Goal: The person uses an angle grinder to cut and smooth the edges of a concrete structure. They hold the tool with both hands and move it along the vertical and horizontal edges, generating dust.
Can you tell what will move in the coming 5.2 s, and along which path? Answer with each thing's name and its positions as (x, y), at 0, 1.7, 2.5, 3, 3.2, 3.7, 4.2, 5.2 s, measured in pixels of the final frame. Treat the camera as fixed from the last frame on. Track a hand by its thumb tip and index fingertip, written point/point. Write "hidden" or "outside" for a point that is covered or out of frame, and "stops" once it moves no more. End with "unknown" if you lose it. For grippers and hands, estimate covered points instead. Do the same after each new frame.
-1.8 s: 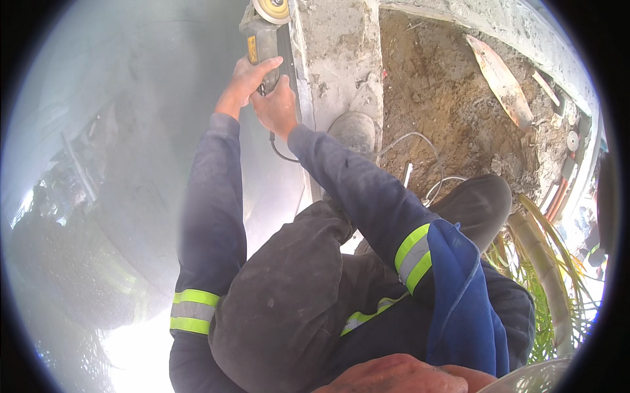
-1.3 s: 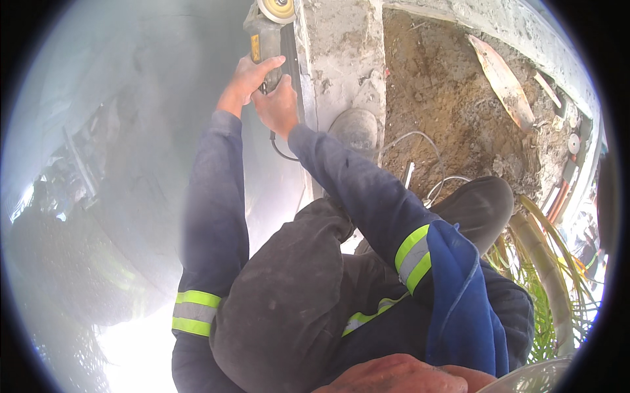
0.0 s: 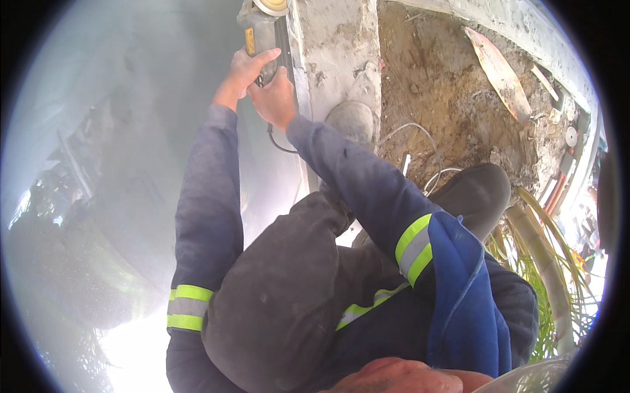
grey corded angle grinder: (262, 33) (256, 55) (257, 39) (253, 57) (253, 57) (252, 60) (254, 48) (252, 60)
left hand: (279, 52)/(272, 50) (273, 76)/(265, 71) (273, 55)/(265, 54) (271, 77)/(263, 73) (270, 77)/(262, 73) (270, 80)/(262, 76) (271, 65)/(263, 63) (268, 78)/(261, 75)
right hand: (245, 83)/(269, 81) (244, 107)/(266, 101) (244, 90)/(265, 85) (245, 110)/(264, 104) (244, 110)/(264, 104) (242, 112)/(264, 106) (244, 100)/(265, 94) (243, 112)/(262, 106)

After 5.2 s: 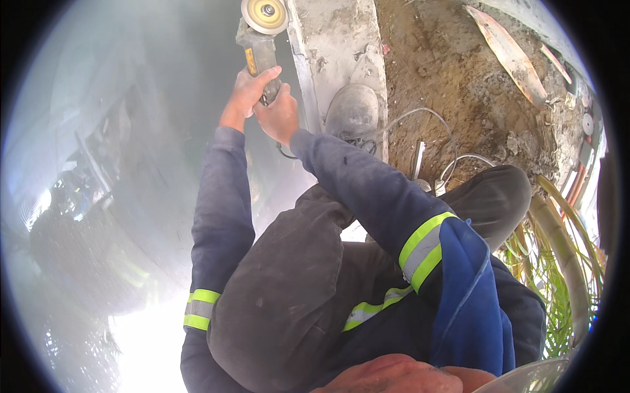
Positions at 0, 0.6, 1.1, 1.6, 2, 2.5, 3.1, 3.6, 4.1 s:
grey corded angle grinder: (260, 52) (258, 63) (258, 50) (260, 38) (258, 58) (258, 69) (260, 55) (261, 45) (260, 49)
left hand: (277, 68)/(271, 67) (276, 81)/(269, 78) (276, 65)/(270, 66) (277, 54)/(271, 53) (276, 76)/(270, 72) (277, 88)/(271, 83) (278, 73)/(272, 69) (279, 63)/(273, 61) (278, 67)/(272, 65)
right hand: (254, 103)/(273, 97) (254, 115)/(274, 107) (253, 101)/(273, 95) (249, 87)/(271, 85) (252, 109)/(272, 104) (255, 124)/(274, 116) (254, 108)/(275, 101) (251, 95)/(275, 91) (251, 100)/(273, 96)

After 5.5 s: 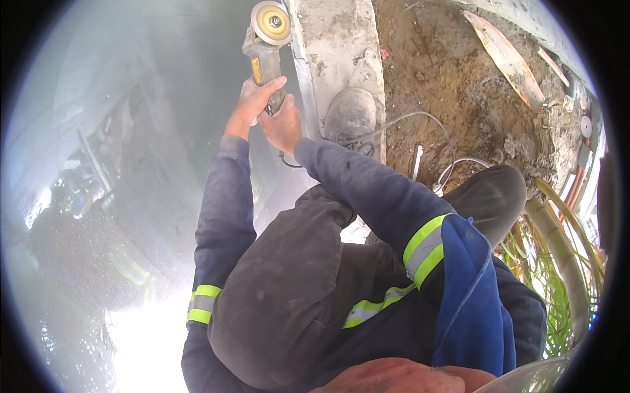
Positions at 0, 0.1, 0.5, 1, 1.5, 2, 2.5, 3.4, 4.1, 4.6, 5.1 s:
grey corded angle grinder: (267, 62) (267, 60) (265, 56) (263, 71) (264, 73) (266, 64) (266, 71) (266, 74) (267, 64) (267, 71) (266, 81)
left hand: (283, 79)/(277, 77) (283, 77)/(277, 75) (281, 73)/(276, 71) (280, 89)/(274, 85) (281, 93)/(276, 88) (282, 81)/(277, 77) (282, 88)/(276, 83) (283, 93)/(277, 86) (283, 82)/(278, 78) (283, 89)/(277, 85) (282, 100)/(277, 94)
right hand: (257, 113)/(278, 107) (258, 110)/(278, 106) (254, 104)/(275, 102) (256, 122)/(276, 117) (258, 125)/(278, 118) (258, 114)/(278, 108) (257, 120)/(278, 115) (259, 124)/(280, 118) (258, 112)/(279, 109) (258, 120)/(279, 115) (258, 132)/(278, 126)

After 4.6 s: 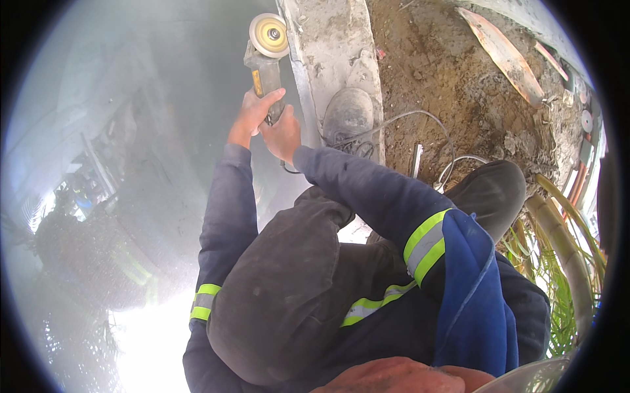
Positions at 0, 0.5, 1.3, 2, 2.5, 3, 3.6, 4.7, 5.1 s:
left hand: (282, 91)/(277, 88) (282, 102)/(276, 96) (283, 90)/(278, 87) (283, 104)/(277, 98) stops
right hand: (258, 122)/(278, 117) (258, 134)/(278, 128) (260, 122)/(280, 116) (259, 135)/(280, 129) (261, 133)/(282, 128) (261, 129)/(283, 123) (263, 137)/(282, 129) (263, 134)/(284, 127) (259, 131)/(280, 124)

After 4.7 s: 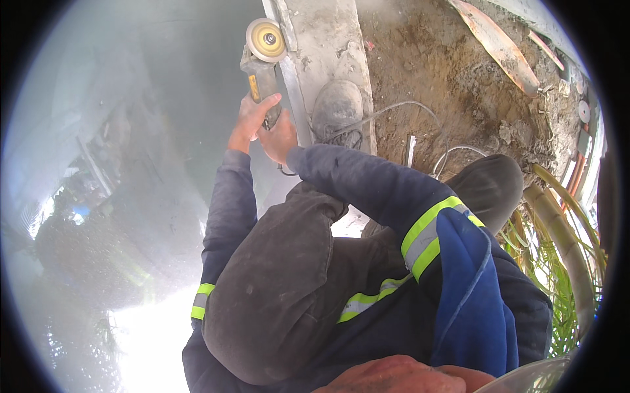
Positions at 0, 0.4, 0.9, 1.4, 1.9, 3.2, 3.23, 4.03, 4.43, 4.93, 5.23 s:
grey corded angle grinder: (262, 79) (259, 76) (258, 74) (259, 77) (259, 83) (252, 77) (253, 77) (263, 88) (258, 79) (370, 13) (454, 60)
left hand: (278, 97)/(271, 91) (275, 95)/(269, 89) (274, 91)/(267, 85) (274, 96)/(267, 90) (275, 102)/(269, 95) (267, 96)/(261, 89) (267, 96)/(262, 90) (277, 108)/(271, 99) (275, 99)/(269, 88) (388, 45)/(389, 35) (356, 17)/(333, 2)
right hand: (255, 128)/(276, 122) (251, 126)/(272, 119) (252, 124)/(271, 115) (249, 127)/(271, 120) (251, 134)/(274, 124) (245, 127)/(265, 117) (245, 127)/(265, 118) (251, 136)/(273, 127) (250, 133)/(274, 114) (361, 86)/(362, 68) (431, 113)/(431, 106)

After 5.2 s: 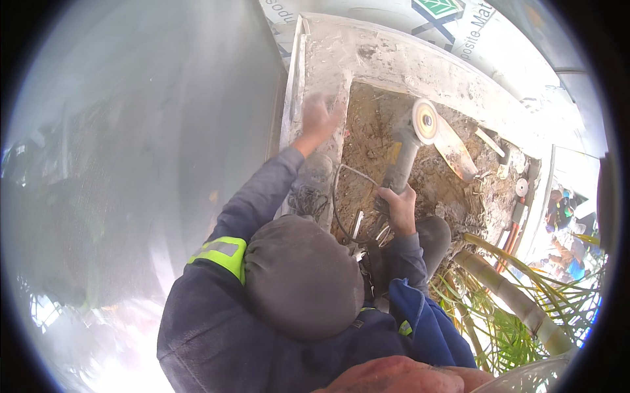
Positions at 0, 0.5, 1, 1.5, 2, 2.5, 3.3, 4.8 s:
grey corded angle grinder: (405, 150) (427, 156) (449, 156) (433, 151) (435, 157) (438, 166) (435, 164) (404, 148)
long white offcut strip: (301, 77) (315, 86) (411, 183) stops
left hand: (345, 109)/(332, 93) (333, 92)/(330, 78) (328, 54)/(321, 45) (313, 28)/(311, 30) (366, 151)/(363, 144) (346, 154)/(342, 143) (370, 172)/(365, 172) (371, 168)/(370, 171)
right hand: (381, 187)/(382, 182) (405, 190)/(401, 185) (422, 193)/(422, 184) (410, 188)/(406, 184) (402, 192)/(403, 183) (403, 196)/(402, 187) (403, 196)/(399, 188) (379, 183)/(378, 176)

